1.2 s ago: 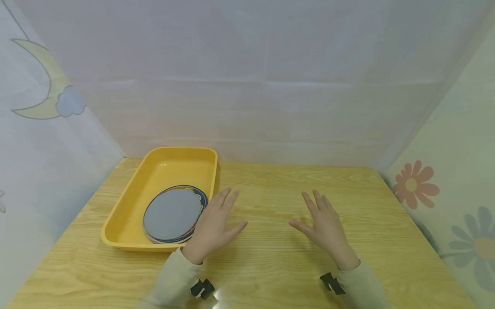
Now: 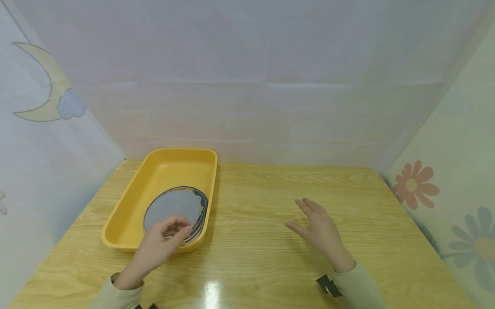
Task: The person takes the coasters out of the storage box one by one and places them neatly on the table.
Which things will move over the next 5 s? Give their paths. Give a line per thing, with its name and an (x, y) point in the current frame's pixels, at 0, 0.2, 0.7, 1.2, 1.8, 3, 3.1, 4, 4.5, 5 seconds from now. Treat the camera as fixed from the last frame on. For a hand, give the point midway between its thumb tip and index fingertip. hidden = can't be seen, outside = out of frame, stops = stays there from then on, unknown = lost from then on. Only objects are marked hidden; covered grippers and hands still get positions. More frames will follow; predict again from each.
left hand: (196, 229) (185, 236) (173, 255) (161, 257) (152, 254) stops
right hand: (297, 214) (297, 214) (295, 214) (294, 214) (282, 209) (238, 199) (236, 198) (214, 190) (202, 189) (192, 191)

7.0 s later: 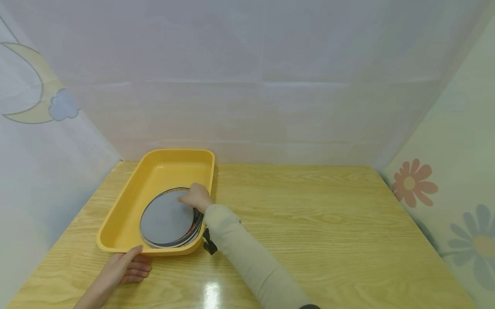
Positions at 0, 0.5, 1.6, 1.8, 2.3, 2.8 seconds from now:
right hand: (187, 200) (185, 199) (180, 195) (178, 194) (177, 193) (180, 191)

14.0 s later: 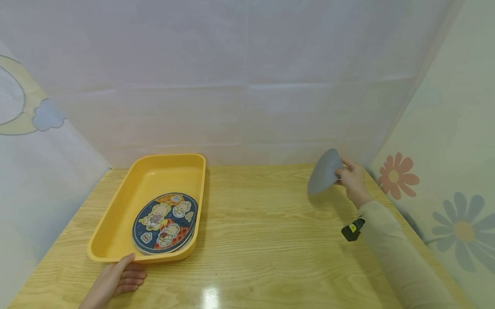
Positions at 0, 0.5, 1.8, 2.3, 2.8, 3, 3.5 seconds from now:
round gray coaster: (324, 172) (330, 175) (340, 186) (341, 191) stops
right hand: (346, 163) (351, 165) (369, 177) (371, 187) unknown

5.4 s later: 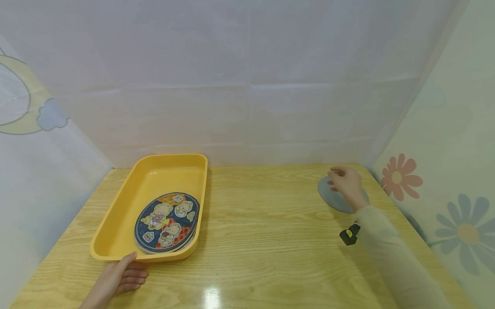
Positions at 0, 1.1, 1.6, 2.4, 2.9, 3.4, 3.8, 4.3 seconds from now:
right hand: (336, 169) (321, 166) (315, 165) (307, 165) (300, 165) (296, 165) (292, 164) (283, 162)

